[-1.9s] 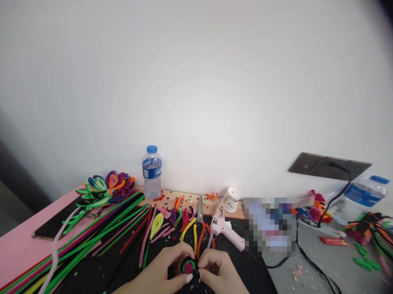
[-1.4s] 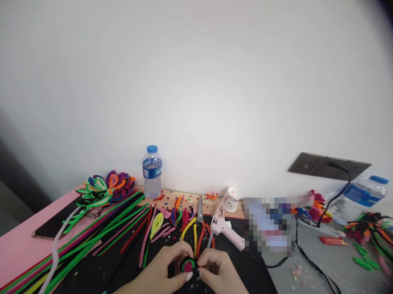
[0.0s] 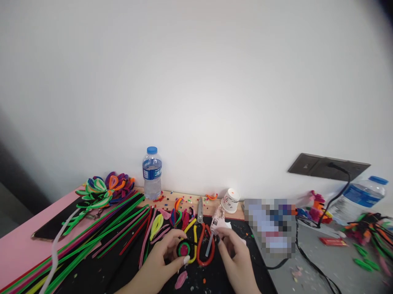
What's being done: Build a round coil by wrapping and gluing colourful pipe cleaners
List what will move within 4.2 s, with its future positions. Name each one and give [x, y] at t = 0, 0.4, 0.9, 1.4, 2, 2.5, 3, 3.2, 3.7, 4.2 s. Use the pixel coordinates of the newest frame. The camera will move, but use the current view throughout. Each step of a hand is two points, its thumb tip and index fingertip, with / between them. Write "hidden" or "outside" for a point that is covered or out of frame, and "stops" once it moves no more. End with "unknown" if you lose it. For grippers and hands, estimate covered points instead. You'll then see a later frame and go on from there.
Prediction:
round pink, green and black pipe cleaner coil: [184, 249] [182, 246] [180, 241] [178, 236] [179, 239] [179, 240] [178, 238] stops
pale pink hot glue gun: [222, 225] [222, 228] [224, 228] [220, 238] [216, 241] [214, 243] stops
left hand: [186, 258]/[186, 242] [186, 251]/[184, 239] [186, 244]/[182, 234] [182, 237]/[179, 227] [184, 243]/[180, 232] [184, 243]/[181, 232] [183, 241]/[180, 231] stops
right hand: [219, 238]/[214, 233] [229, 239]/[227, 224] [224, 232]/[220, 222] [216, 245]/[212, 246] [212, 246]/[208, 239] [208, 251]/[199, 238] [205, 251]/[200, 244] [206, 253]/[204, 245] [206, 253]/[203, 245] [209, 251]/[200, 241]

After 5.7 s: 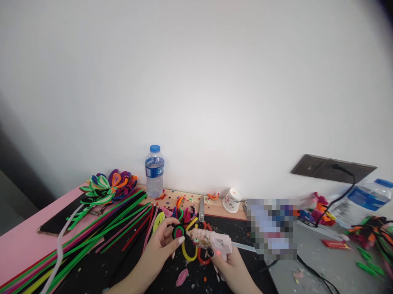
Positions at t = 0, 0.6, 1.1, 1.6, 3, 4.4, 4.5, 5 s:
round pink, green and black pipe cleaner coil: [179, 233] [180, 235] [178, 233] [178, 233] [185, 247] [184, 244] stops
pale pink hot glue gun: [217, 242] [217, 241] [216, 242] [218, 238] [226, 229] stops
left hand: [184, 235]/[180, 225] [184, 237]/[181, 227] [183, 234]/[179, 225] [183, 235]/[179, 225] [188, 255]/[188, 243] [187, 250]/[186, 238] stops
right hand: [211, 247]/[201, 235] [209, 246]/[202, 235] [208, 247]/[202, 235] [209, 244]/[203, 232] [213, 266]/[198, 240] [209, 268]/[194, 245] [209, 269]/[194, 245] [208, 263]/[195, 249]

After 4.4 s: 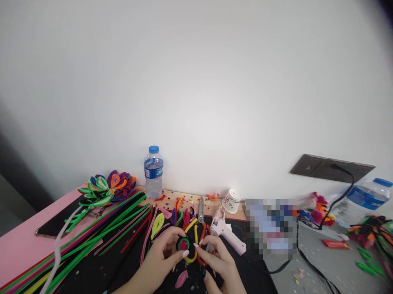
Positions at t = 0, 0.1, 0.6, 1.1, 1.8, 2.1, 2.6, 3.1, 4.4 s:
left hand: [186, 252]/[185, 240] [187, 251]/[185, 240] [186, 251]/[184, 239] [186, 252]/[184, 240] [187, 252]/[184, 240] [187, 253]/[184, 240] [187, 256]/[184, 239] [189, 258]/[185, 244] [188, 259]/[185, 247]
right hand: [209, 269]/[193, 246] [209, 270]/[193, 246] [207, 264]/[194, 250] [208, 263]/[195, 252] [208, 267]/[193, 252] [207, 270]/[198, 253] [204, 267]/[195, 251] stops

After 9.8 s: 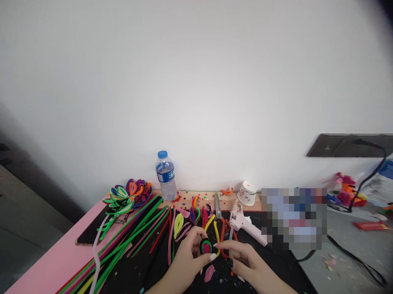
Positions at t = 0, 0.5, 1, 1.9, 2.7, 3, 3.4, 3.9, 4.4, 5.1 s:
round pink, green and black pipe cleaner coil: [206, 247] [205, 248] [206, 248] [206, 247] [204, 245] [204, 244] [204, 244] [203, 242] [204, 244] [198, 232]
left hand: [213, 257]/[206, 242] [212, 259]/[206, 242] [213, 259]/[206, 243] [212, 257]/[206, 242] [211, 252]/[203, 241] [211, 253]/[204, 240] [212, 251]/[204, 239] [211, 248]/[205, 237] [211, 249]/[205, 237] [207, 234]/[198, 224]
right hand: [228, 260]/[217, 247] [227, 261]/[216, 248] [227, 260]/[217, 248] [228, 262]/[217, 246] [228, 268]/[215, 244] [229, 270]/[216, 246] [228, 270]/[215, 245] [227, 269]/[215, 244] [227, 271]/[214, 244] [247, 230]/[243, 219]

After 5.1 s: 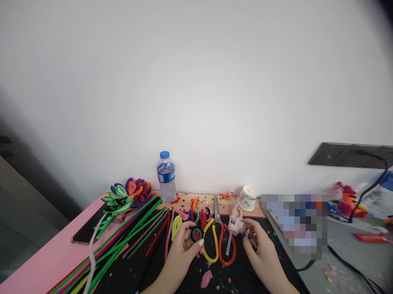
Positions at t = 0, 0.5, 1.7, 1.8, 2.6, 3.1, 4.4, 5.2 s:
round pink, green and black pipe cleaner coil: [196, 235] [199, 239] [202, 244] [203, 246] [204, 248] stops
left hand: [205, 238]/[197, 228] [206, 244]/[197, 231] [208, 247]/[204, 239] [210, 251]/[205, 241] [211, 256]/[207, 243] stops
right hand: [246, 235]/[242, 224] [250, 241]/[245, 222] [243, 240]/[236, 220] [241, 256]/[228, 231] [236, 273]/[217, 249] [238, 274]/[218, 248] [229, 272]/[213, 250] [233, 276]/[218, 253]

